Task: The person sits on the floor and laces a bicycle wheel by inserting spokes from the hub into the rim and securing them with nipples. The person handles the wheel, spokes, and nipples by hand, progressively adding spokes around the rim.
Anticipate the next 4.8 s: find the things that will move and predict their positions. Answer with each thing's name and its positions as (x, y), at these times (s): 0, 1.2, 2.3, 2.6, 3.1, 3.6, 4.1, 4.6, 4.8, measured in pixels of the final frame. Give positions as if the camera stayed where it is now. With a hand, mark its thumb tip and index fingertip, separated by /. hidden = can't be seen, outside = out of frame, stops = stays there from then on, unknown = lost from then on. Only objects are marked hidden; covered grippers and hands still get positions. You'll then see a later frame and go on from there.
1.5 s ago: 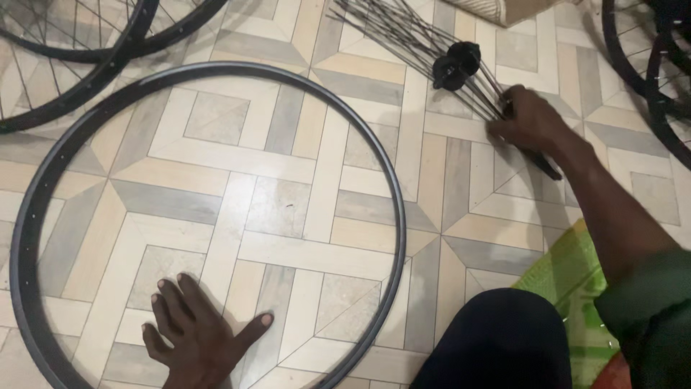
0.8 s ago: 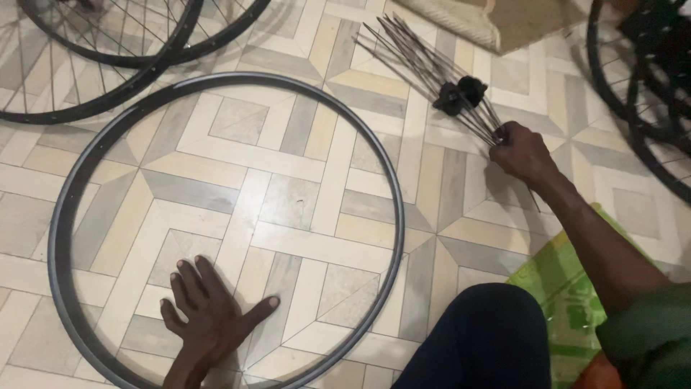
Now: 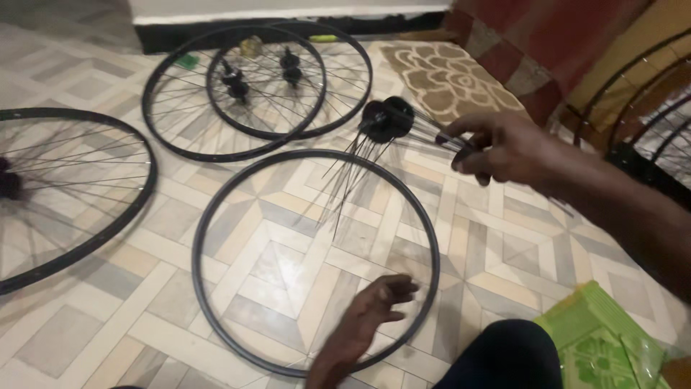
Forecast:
black hub with loose spokes: (387, 119) (321, 236) (327, 213) stops
left hand: (386, 288)/(408, 281) (294, 204)/(298, 213) (338, 247)/(340, 245) (298, 231)/(290, 229) (342, 228)/(346, 228) (345, 220)/(348, 224) (333, 222)/(330, 221) (334, 229)/(313, 219) (319, 231)/(304, 213)
right hand: (455, 168)/(445, 137) (368, 346)/(366, 337) (367, 298)/(356, 290) (363, 297)/(351, 295) (372, 287)/(372, 297) (378, 284)/(370, 285) (380, 289)/(368, 276) (370, 284)/(370, 271) (371, 285)/(364, 280)

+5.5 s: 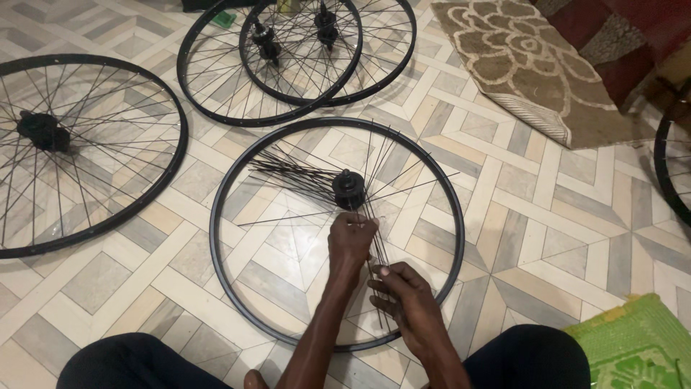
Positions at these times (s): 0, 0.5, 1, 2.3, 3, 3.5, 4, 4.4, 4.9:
black bicycle rim: (337, 234) (337, 234) (337, 234) (337, 234) (356, 228) (339, 240) (332, 229) stops
black hub with loose spokes: (348, 189) (349, 190) (348, 191) (347, 192) (352, 207) (342, 207) stops
left hand: (374, 220)/(363, 222) (370, 221)/(362, 224) (328, 209)/(337, 209) (387, 219)/(383, 219) (380, 236)/(380, 241) (389, 242)/(380, 239) (403, 238)/(389, 238) stops
right hand: (385, 272)/(382, 276) (389, 274)/(380, 264) (393, 276)/(380, 268) (416, 264)/(401, 272) (480, 243)/(493, 227) (501, 254)/(486, 240) (548, 268)/(504, 240) stops

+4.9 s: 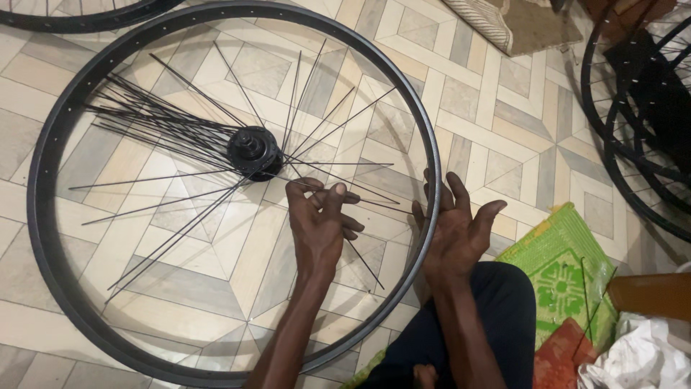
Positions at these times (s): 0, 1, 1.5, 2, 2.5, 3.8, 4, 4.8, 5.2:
black bicycle rim: (234, 197) (212, 193) (218, 190) (215, 193) (205, 194) (246, 188) (230, 198) (206, 211) (205, 213)
black hub with loose spokes: (255, 153) (257, 153) (257, 156) (266, 140) (262, 144) (270, 147) (268, 144) stops
left hand: (341, 185)/(322, 185) (345, 182)/(327, 184) (379, 234)/(376, 237) (381, 223)/(379, 225) (388, 233)/(380, 239) (377, 234)/(370, 233) (381, 229)/(373, 233) (384, 221)/(376, 220) (383, 222)/(375, 216)
right hand: (505, 205)/(447, 174) (419, 215)/(431, 178) (421, 207)/(419, 195) (432, 202)/(429, 192) (409, 191)/(406, 181) (532, 304)/(560, 291) (523, 270)/(569, 277) (470, 293)/(476, 279) (530, 297)/(527, 287)

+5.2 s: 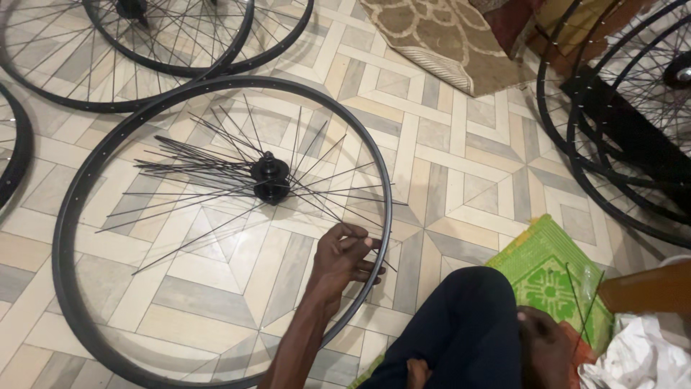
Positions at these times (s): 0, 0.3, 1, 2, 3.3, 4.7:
handful of silver spoke nipples: hidden (561, 282) (410, 222) (412, 229) hidden (423, 241)
right hand: (526, 309)/(523, 301) (579, 276)/(570, 271) (410, 212)/(408, 208) (407, 206)/(398, 207) (405, 206)/(400, 204) (432, 224)/(418, 224)

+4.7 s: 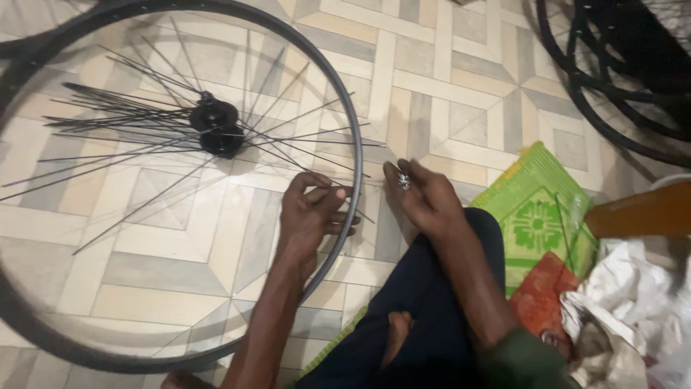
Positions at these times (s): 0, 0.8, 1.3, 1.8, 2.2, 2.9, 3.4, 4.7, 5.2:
black bicycle rim: (164, 184) (175, 203) (176, 204) (178, 207) (175, 209) (174, 209) (176, 205) (187, 210) (200, 203)
handful of silver spoke nipples: (404, 180) (395, 218) (390, 218) hidden hidden hidden (374, 224) (374, 214) (374, 207)
left hand: (343, 192)/(328, 184) (348, 170)/(331, 164) (347, 169)/(329, 163) (347, 170)/(329, 164) (347, 171)/(331, 164) (346, 170)/(330, 164) (338, 164)/(329, 165) (250, 97)/(260, 96) (256, 132)/(265, 138)
right hand: (413, 161)/(399, 163) (389, 195)/(385, 195) (384, 198)/(383, 192) (380, 193)/(376, 190) (385, 187)/(379, 185) (378, 192)/(374, 185) (392, 186)/(364, 190) (381, 182)/(371, 199) (382, 176)/(373, 194)

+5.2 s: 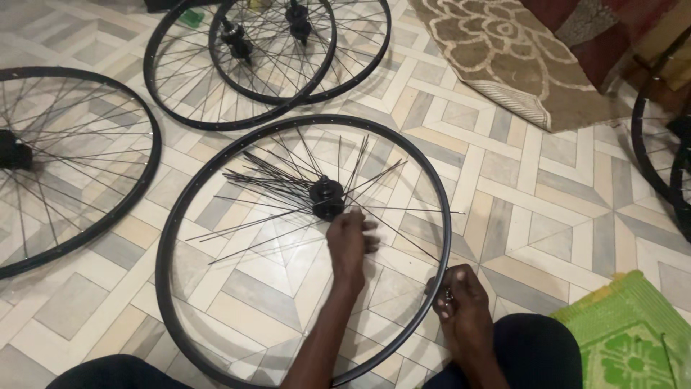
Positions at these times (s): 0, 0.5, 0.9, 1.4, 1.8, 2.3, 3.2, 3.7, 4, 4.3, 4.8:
black bicycle rim: (303, 255) (306, 253) (307, 252) (308, 252) (309, 252) (308, 251) (298, 257) (296, 253) (289, 252) stops
handful of silver spoke nipples: (447, 296) (449, 291) (450, 292) (452, 289) (453, 287) (452, 288) (470, 288) (472, 300) (456, 297) (454, 298) (454, 292)
left hand: (358, 210)/(363, 215) (309, 191)/(309, 184) (301, 225)/(302, 206) (331, 231)/(333, 228) (302, 224)/(315, 231) (321, 243)/(341, 240) (429, 261)/(426, 265) (432, 258)/(430, 265) (421, 253)/(416, 258) stops
right hand: (459, 269)/(448, 283) (460, 265)/(448, 280) (463, 265)/(450, 277) (464, 262)/(449, 274) (465, 262)/(450, 275) (466, 261)/(450, 273) (475, 281)/(466, 266) (473, 274)/(469, 271) (453, 279)/(451, 273) (452, 279)/(447, 272) (451, 265)/(440, 268)

